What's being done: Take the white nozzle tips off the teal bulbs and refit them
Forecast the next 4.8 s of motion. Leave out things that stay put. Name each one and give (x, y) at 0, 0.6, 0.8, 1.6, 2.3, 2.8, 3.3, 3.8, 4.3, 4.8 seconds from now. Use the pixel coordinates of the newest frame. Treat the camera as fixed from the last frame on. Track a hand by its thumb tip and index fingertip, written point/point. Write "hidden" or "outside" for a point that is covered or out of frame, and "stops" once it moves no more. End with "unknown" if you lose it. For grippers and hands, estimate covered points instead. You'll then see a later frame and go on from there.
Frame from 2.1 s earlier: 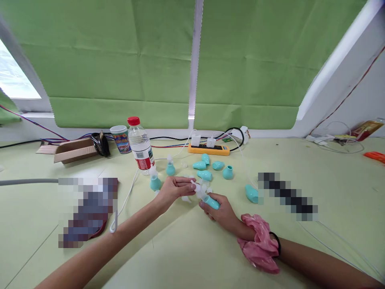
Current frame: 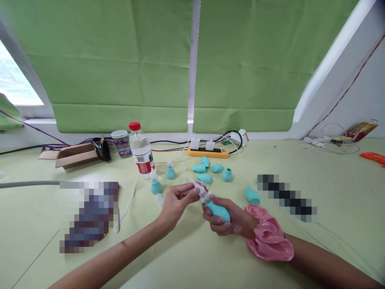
teal bulb: (220, 212) (221, 221) (213, 218) (191, 187) (181, 173) stops
white nozzle tip: (197, 188) (199, 192) (199, 188) (187, 170) (181, 162) stops
left hand: (199, 189)/(205, 186) (205, 197)/(211, 196) (202, 189)/(208, 181) (163, 206)/(166, 206) (177, 194)/(186, 193) (186, 218)/(186, 199) (187, 201)/(190, 192) (183, 195)/(187, 197) (181, 198)/(188, 199) (179, 205)/(181, 207)
right hand: (209, 196)/(209, 213) (210, 204)/(209, 224) (207, 199)/(199, 211) unknown

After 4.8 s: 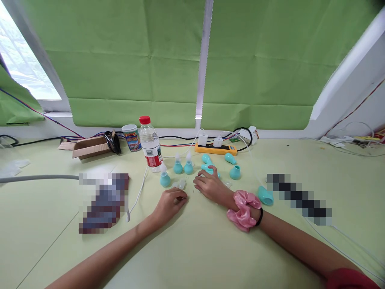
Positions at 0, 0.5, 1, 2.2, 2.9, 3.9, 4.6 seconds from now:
teal bulb: (212, 174) (212, 174) (212, 174) (212, 174) (212, 174) (214, 174) (203, 194)
clear plastic nozzle chamber: hidden (191, 204) (192, 203) (193, 204) (192, 204) (185, 194) (183, 193)
left hand: (186, 199)/(188, 200) (185, 200)/(187, 201) (188, 202)/(193, 200) (187, 208)/(193, 204) (188, 203)/(193, 201) (183, 192)/(189, 184) (185, 197)/(181, 183)
right hand: (197, 185)/(194, 186) (193, 209)/(189, 201) (192, 209)/(192, 201) (191, 211)/(190, 200) (192, 210)/(191, 201) (212, 177)/(214, 170) (201, 200)/(197, 190)

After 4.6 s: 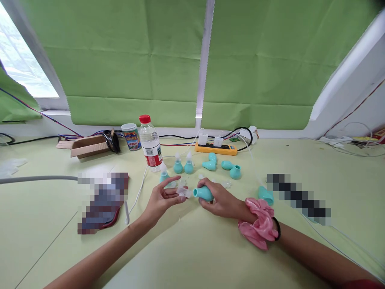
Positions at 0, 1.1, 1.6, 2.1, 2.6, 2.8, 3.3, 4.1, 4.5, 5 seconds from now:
teal bulb: (204, 193) (203, 208) (216, 206) (227, 205) (225, 205) (224, 206) (225, 206) (218, 181) (201, 156) (203, 155)
white nozzle tip: hidden hidden hidden hidden (210, 189) (207, 189) (207, 192) (210, 161) (201, 144) (204, 142)
clear plastic nozzle chamber: (184, 193) (189, 207) (204, 204) (217, 198) (215, 197) (214, 199) (214, 199) (213, 169) (201, 149) (204, 147)
left hand: (186, 197)/(181, 183) (195, 213)/(195, 214) (183, 187)/(189, 180) (202, 177)/(207, 174) (208, 189)/(207, 189) (208, 191)/(207, 191) (208, 192)/(210, 191) (200, 177)/(202, 170) (175, 196)/(182, 185) (189, 195)/(196, 183)
right hand: (202, 199)/(198, 190) (199, 222)/(197, 215) (206, 214)/(209, 215) (215, 205)/(214, 206) (213, 204)/(213, 203) (212, 205)/(212, 206) (212, 206)/(216, 211) (209, 176)/(207, 174) (198, 152)/(199, 150) (197, 159)/(192, 160)

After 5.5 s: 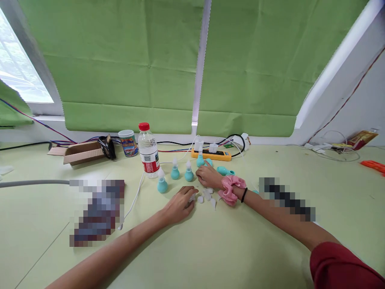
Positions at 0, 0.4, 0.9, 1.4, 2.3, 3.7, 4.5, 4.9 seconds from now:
left hand: (193, 202)/(200, 193) (209, 204)/(210, 189) (185, 198)/(191, 192) (184, 197)/(189, 187) (199, 212)/(196, 185) (185, 194)/(192, 187) (194, 211)/(196, 203) (193, 210)/(194, 197)
right hand: (199, 177)/(198, 179) (212, 205)/(207, 188) (198, 193)/(194, 190) (200, 194)/(196, 188) (195, 208)/(193, 186) (198, 194)/(196, 191) (203, 196)/(202, 196) (197, 205)/(194, 204)

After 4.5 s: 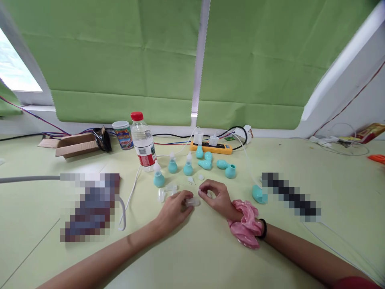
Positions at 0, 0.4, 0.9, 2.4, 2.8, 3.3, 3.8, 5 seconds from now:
teal bulb: (230, 171) (230, 171) (230, 171) (230, 171) (230, 171) (229, 169) (224, 170) (212, 202)
clear plastic nozzle chamber: (192, 202) (191, 201) (189, 201) (191, 197) (191, 201) (189, 192) (189, 191) (195, 204)
left hand: (191, 207)/(193, 199) (190, 206)/(191, 193) (187, 205)/(193, 190) (192, 208)/(194, 193) (194, 205)/(196, 205) (190, 197)/(191, 189) (192, 199)/(192, 189) (197, 211)/(205, 199)
right hand: (201, 192)/(200, 192) (193, 201)/(191, 200) (193, 201)/(189, 201) (197, 200)/(193, 199) (196, 202)/(195, 204) (216, 167)/(217, 150) (221, 176)/(225, 168) (205, 216)/(204, 208)

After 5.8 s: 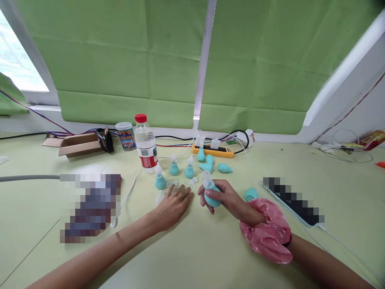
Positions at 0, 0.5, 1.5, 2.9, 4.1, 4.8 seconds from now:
teal bulb: (212, 196) (221, 189) (223, 187) (218, 205) hidden (229, 172)
white nozzle tip: hidden hidden (200, 180) (194, 189) (231, 163) (231, 163)
clear plastic nozzle chamber: (207, 180) (217, 171) (212, 183) (204, 196) hidden (230, 167)
left hand: (183, 206)/(195, 196) (207, 230)/(214, 208) (200, 185)/(199, 179) (202, 197)/(203, 192) (174, 200)/(179, 197) (179, 194)/(184, 191)
right hand: (205, 192)/(200, 194) (212, 181)/(212, 188) (212, 191)/(207, 188) (201, 204)/(200, 208) (209, 172)/(204, 168) (205, 174)/(204, 168)

